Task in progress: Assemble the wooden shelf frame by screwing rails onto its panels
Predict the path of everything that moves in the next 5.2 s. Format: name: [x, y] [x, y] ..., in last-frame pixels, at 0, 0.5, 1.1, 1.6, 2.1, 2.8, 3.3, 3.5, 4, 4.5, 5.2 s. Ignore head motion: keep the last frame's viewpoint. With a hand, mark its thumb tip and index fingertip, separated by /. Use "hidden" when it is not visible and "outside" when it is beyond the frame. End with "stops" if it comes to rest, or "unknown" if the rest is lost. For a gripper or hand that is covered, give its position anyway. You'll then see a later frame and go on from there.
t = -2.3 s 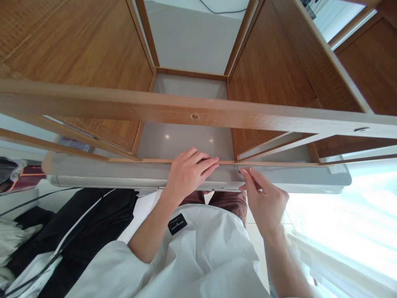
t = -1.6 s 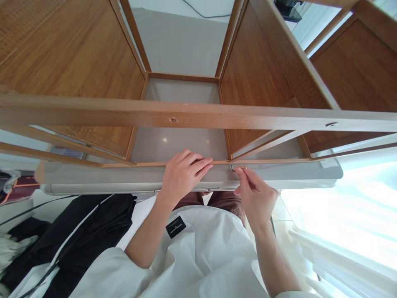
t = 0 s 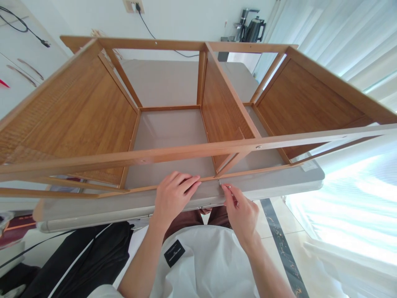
right hand: [226, 190]/[224, 189] [223, 191]/[221, 187] [229, 181]/[227, 187] [232, 182]/[228, 188] [226, 191]/[225, 189] [222, 191]/[222, 188] [223, 190]/[222, 192] [223, 190]/[222, 194] [227, 184]/[226, 189] [228, 186]/[225, 188] [223, 191]/[223, 189]

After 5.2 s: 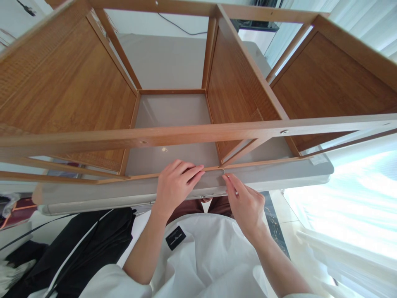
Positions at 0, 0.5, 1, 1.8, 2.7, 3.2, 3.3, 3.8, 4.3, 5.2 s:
left hand: [200, 173]/[202, 168] [200, 173]/[202, 168] [200, 173]/[202, 168] [200, 174]/[202, 169] [199, 173]/[202, 168] [200, 174]/[202, 169] [200, 174]/[202, 169] [205, 173]/[207, 163] [217, 170]/[220, 155] [218, 170]/[219, 156]
right hand: [228, 181]/[227, 180] [229, 180]/[227, 181] [228, 182]/[225, 179] [229, 180]/[227, 178] [228, 181]/[226, 178] [232, 173]/[231, 179] [233, 172]/[232, 178] [233, 172]/[232, 177] [232, 174]/[231, 174] [229, 177]/[235, 166]

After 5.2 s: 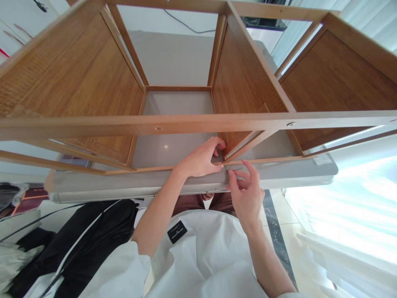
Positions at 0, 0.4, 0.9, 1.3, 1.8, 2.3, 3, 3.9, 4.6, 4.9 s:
right hand: [233, 173]/[239, 163] [234, 172]/[238, 165] [242, 174]/[240, 168] [241, 176]/[237, 171] [244, 176]/[237, 172] [245, 176]/[238, 172] [244, 175]/[236, 173] [244, 179]/[238, 176] [240, 179]/[234, 177] [236, 178]/[231, 175]

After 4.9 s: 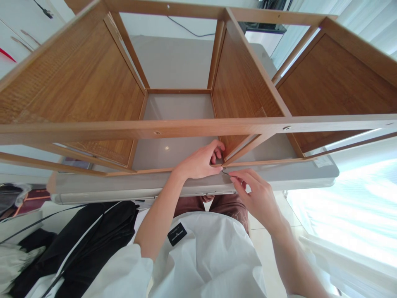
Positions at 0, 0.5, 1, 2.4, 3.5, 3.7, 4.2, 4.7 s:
right hand: [236, 180]/[230, 178] [237, 181]/[230, 181] [233, 179]/[226, 179] [232, 181]/[223, 176] [231, 176]/[227, 174] [233, 174]/[230, 171] [237, 174]/[241, 171] [240, 176]/[238, 172]

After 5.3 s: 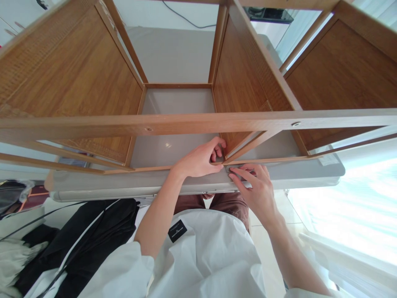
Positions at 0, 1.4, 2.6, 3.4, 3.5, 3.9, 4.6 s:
right hand: [235, 175]/[232, 169] [238, 178]/[233, 175] [236, 182]/[229, 177] [233, 179]/[226, 175] [233, 179]/[225, 175] [233, 179]/[222, 169] [228, 176]/[222, 168]

